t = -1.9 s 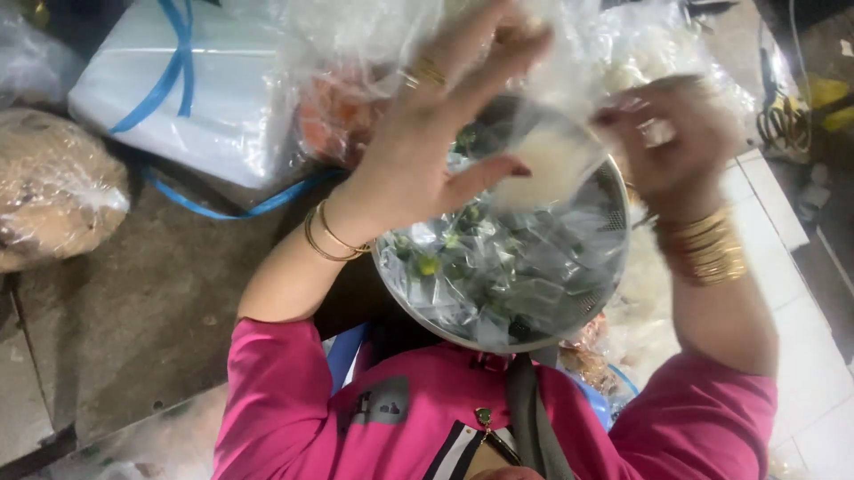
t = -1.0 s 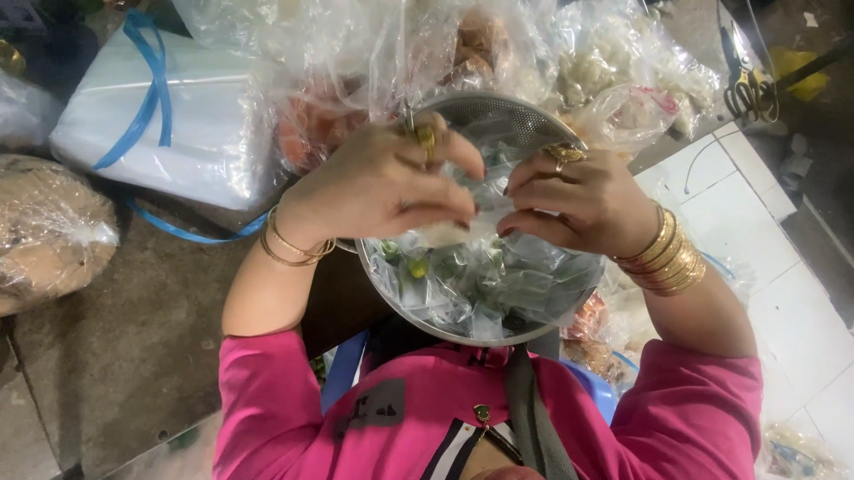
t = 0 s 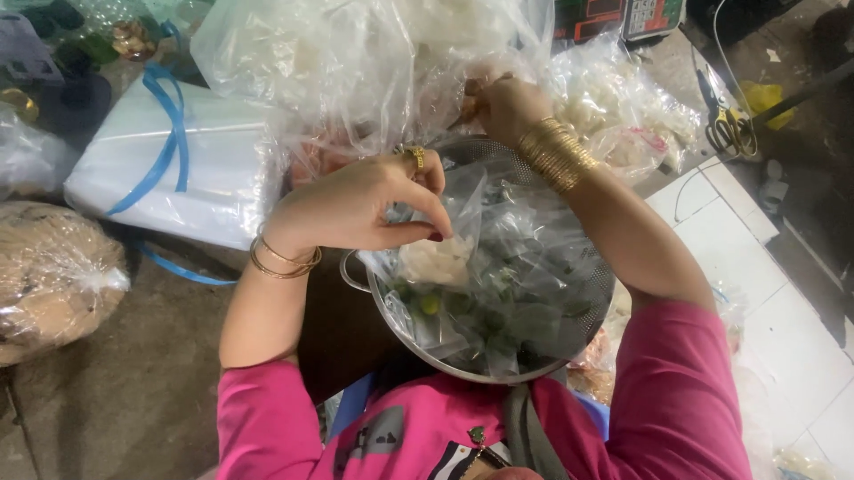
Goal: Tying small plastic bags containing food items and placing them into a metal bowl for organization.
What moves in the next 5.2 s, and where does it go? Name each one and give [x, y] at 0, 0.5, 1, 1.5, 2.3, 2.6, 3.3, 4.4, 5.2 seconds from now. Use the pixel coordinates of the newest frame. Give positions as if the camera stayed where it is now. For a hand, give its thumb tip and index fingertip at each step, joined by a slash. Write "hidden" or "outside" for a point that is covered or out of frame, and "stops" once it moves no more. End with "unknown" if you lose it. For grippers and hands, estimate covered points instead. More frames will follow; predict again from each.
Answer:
small clear bag of pale food: [439, 251] [426, 251] [419, 258] [410, 260] [415, 245] [433, 244] [454, 218] [547, 227] [564, 231]
small orange sauce sachet: hidden hidden hidden hidden [450, 142] [456, 173] [468, 237] [571, 240] [569, 254]
small wrapped green lime: hidden hidden hidden hidden hidden hidden hidden [554, 240] [572, 237]
left hand: [432, 242]/[442, 237] [422, 228]/[437, 222] [421, 258]/[432, 253] [419, 243]/[431, 237] [423, 232]/[438, 222] [441, 236]/[448, 224] [462, 182]/[456, 176] [566, 203]/[575, 182] [583, 197]/[576, 194]
right hand: [478, 112]/[479, 105] [469, 166]/[454, 156] [364, 126]/[354, 127] [375, 137]/[375, 127] [479, 120]/[466, 112] [483, 210]/[478, 190] [517, 229]/[517, 209] [576, 197]/[577, 186] [611, 160]/[607, 162]

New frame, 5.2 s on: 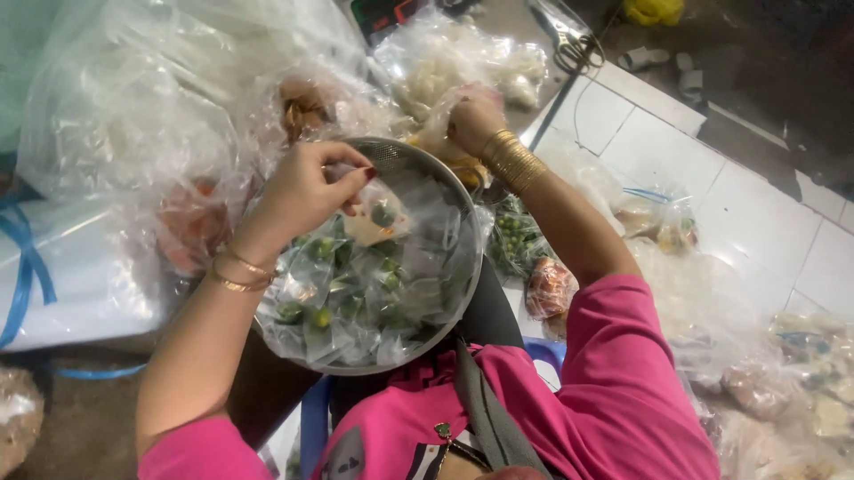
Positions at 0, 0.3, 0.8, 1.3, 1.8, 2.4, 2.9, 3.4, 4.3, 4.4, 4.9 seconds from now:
small clear bag of pale food: [374, 211] [370, 214] [364, 224] [453, 275] [342, 213] [363, 213] [332, 247] [345, 223] [346, 250] [355, 239] [354, 206]
blue plastic string: [32, 253] [32, 253] [32, 253] [32, 253] [32, 253] [32, 253] [32, 253] [32, 253] [32, 253] [32, 253] [136, 252]
small wrapped green lime: [383, 213] [384, 212] [400, 216] [499, 253] [372, 214] [364, 226] [357, 235] [367, 230] [382, 220] [390, 218] [379, 199]
left hand: [371, 175]/[373, 174] [370, 166]/[377, 160] [387, 164]/[388, 159] [443, 165]/[440, 168] [354, 161]/[356, 162] [361, 187]/[356, 187] [366, 191]/[361, 185] [355, 209]/[350, 207] [311, 179]/[310, 161] [249, 163]/[245, 152] outside
right hand: [458, 122]/[457, 124] [450, 115]/[447, 114] [413, 152]/[409, 150] [391, 274]/[378, 231] [399, 166]/[373, 165] [401, 195]/[380, 181] [385, 182]/[367, 190] [389, 184]/[373, 199] [382, 167]/[385, 185] [393, 157]/[394, 178] [405, 164]/[372, 151]

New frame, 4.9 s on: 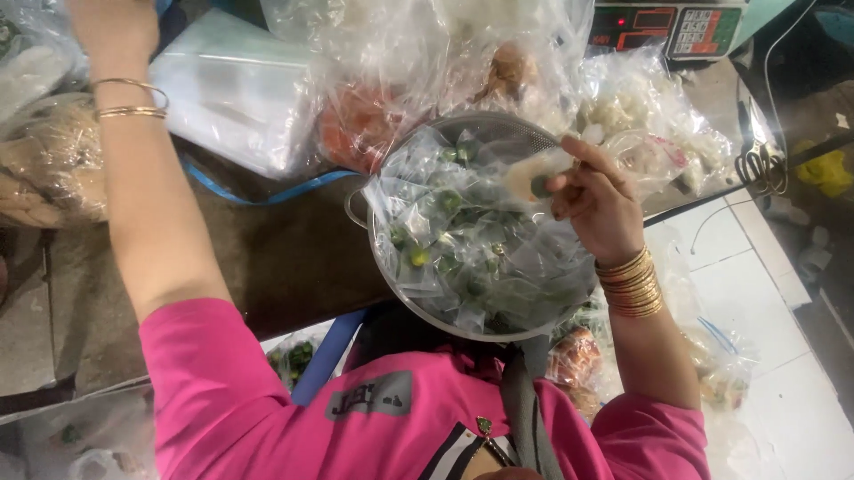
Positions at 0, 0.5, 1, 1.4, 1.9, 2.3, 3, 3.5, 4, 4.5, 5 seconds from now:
small clear bag of pale food: [536, 180] [527, 187] [509, 194] [519, 182] [542, 144] [523, 112] [519, 127] stops
small clear bag of pale food: hidden hidden hidden hidden hidden hidden hidden hidden hidden [538, 111] [412, 173]
blue plastic string: [318, 108] [407, 160] [505, 218] [494, 209] [510, 182] [494, 168] [528, 174] stops
small wrapped green lime: [542, 187] [536, 199] hidden hidden hidden [525, 133] hidden hidden hidden hidden hidden
right hand: [588, 171]/[567, 143] [586, 166]/[550, 165] [535, 188]/[525, 183] [548, 180]/[549, 169] [586, 159]/[586, 166] [595, 199]/[600, 208] [678, 95]/[684, 90] [682, 114]/[696, 113] [706, 95]/[722, 97] [616, 61]/[597, 71] [449, 176]/[455, 155]

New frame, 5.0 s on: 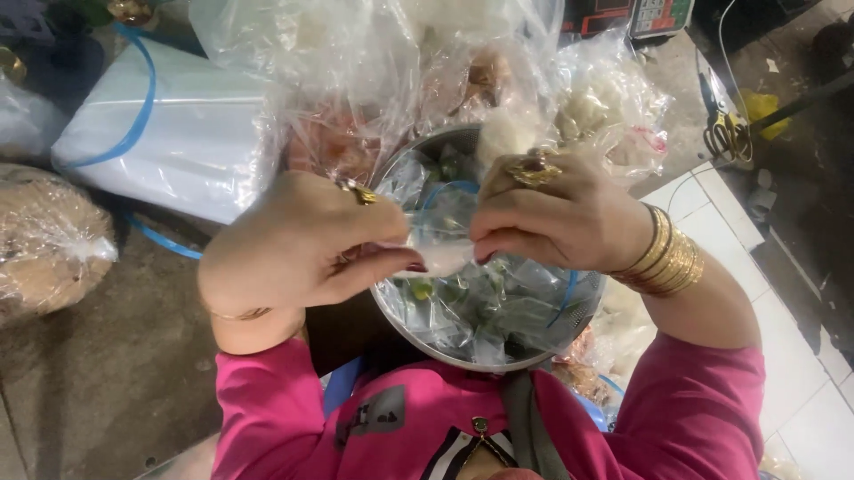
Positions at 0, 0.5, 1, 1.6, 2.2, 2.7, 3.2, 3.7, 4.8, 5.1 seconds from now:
small clear bag of pale food: [438, 253] [278, 369] [329, 340] [416, 187] [447, 193] [458, 192] [472, 184] [459, 182] [487, 211] [506, 197]
small brown sauce sachet: hidden hidden hidden hidden [491, 71] [495, 117] [478, 188] [458, 191] hidden hidden
left hand: [411, 264]/[394, 251] [222, 427]/[249, 404] [306, 372]/[316, 361] [412, 192]/[423, 179] [450, 182]/[464, 166] [471, 180]/[477, 167] [476, 180]/[469, 158] [459, 145]/[451, 117] [506, 186]/[508, 175] [515, 188]/[524, 164]
right hand: [479, 251]/[481, 224] [371, 102]/[357, 109] [436, 48]/[435, 39] [464, 72]/[480, 87] [513, 70]/[517, 70] [533, 126]/[542, 116] [510, 176]/[506, 161] [500, 250]/[488, 227] [525, 204]/[525, 175] [529, 184]/[531, 173]

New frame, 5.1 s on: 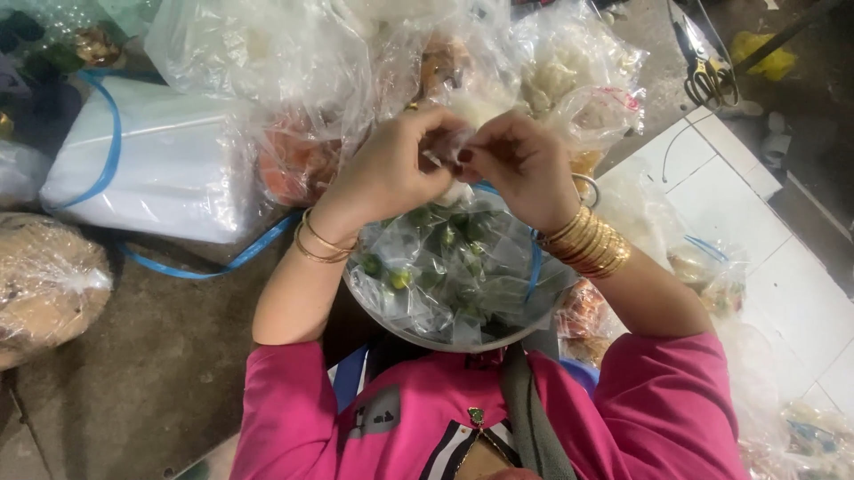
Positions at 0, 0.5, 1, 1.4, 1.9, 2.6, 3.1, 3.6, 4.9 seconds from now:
small clear bag of pale food: [450, 173] [450, 185] [452, 184] [486, 211] [576, 183] [545, 235] [530, 275] [551, 278] [471, 241]
blue plastic string: [534, 253] [534, 253] [534, 253] [534, 253] [534, 253] [534, 253] [534, 253] [534, 253] [524, 189]
small wrapped green lime: hidden hidden hidden [462, 207] [543, 178] [502, 229] [476, 262] [505, 279] hidden
left hand: [455, 163]/[460, 137] [448, 158]/[451, 152] [455, 152]/[451, 149] [501, 166]/[503, 166] [604, 133]/[605, 134] [549, 204]/[552, 203] [515, 240]/[517, 228] [557, 258]/[573, 228] [508, 205]/[509, 200]
right hand: [472, 157]/[472, 146] [585, 108]/[589, 108] [580, 122]/[585, 130] [605, 110]/[604, 111] [550, 243]/[541, 227] [573, 232]/[553, 221] [556, 273]/[580, 262] [573, 259]/[549, 244] [560, 195]/[532, 191]

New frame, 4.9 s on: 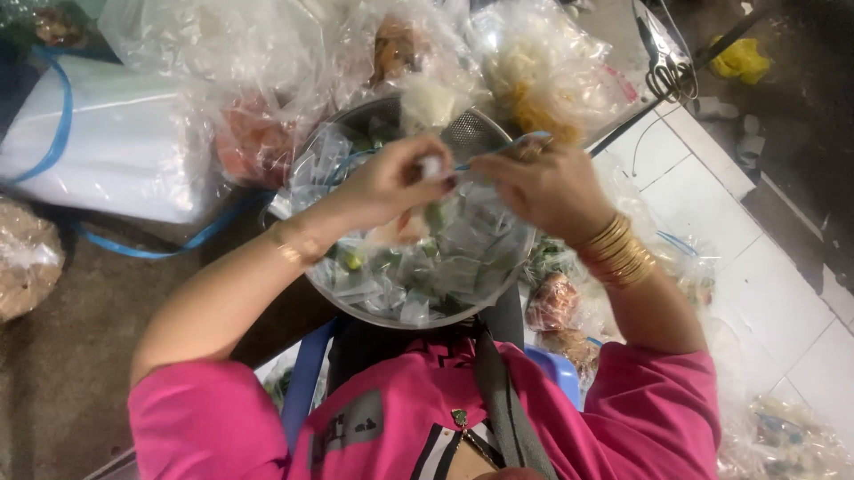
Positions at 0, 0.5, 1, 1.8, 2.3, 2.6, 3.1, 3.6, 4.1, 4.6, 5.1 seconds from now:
small clear bag of pale food: [411, 216] hidden hidden hidden [426, 157] [426, 157] [426, 157] [426, 157] [426, 157] [426, 157] hidden
small clear bag of pale food: hidden hidden hidden outside outside [424, 114] [378, 184] [377, 230] [320, 196] [303, 186] [345, 182]
blue plastic string: [464, 167] [366, 161] [363, 157] [480, 106] [488, 108] stops
small brown sauce sachet: [404, 221] hidden hidden hidden [422, 156] [422, 156] [422, 156] [422, 156] [422, 156] [422, 156] hidden
left hand: [447, 181]/[449, 176] [503, 122]/[502, 114] [488, 126]/[488, 118] [455, 138]/[462, 83] [375, 83]/[372, 47] [403, 122]/[363, 39] [361, 183]/[353, 165] [335, 272]/[335, 255] [327, 168]/[332, 164] [316, 171]/[325, 165] [333, 203]/[347, 192]
right hand: [501, 173]/[476, 170] [527, 142]/[527, 139] [516, 133]/[509, 129] [561, 12]/[583, 19] outside [475, 70]/[462, 50] [403, 206]/[404, 181] [408, 120]/[400, 116] [405, 33]/[412, 30] [369, 125]/[357, 108] [297, 116]/[297, 111]

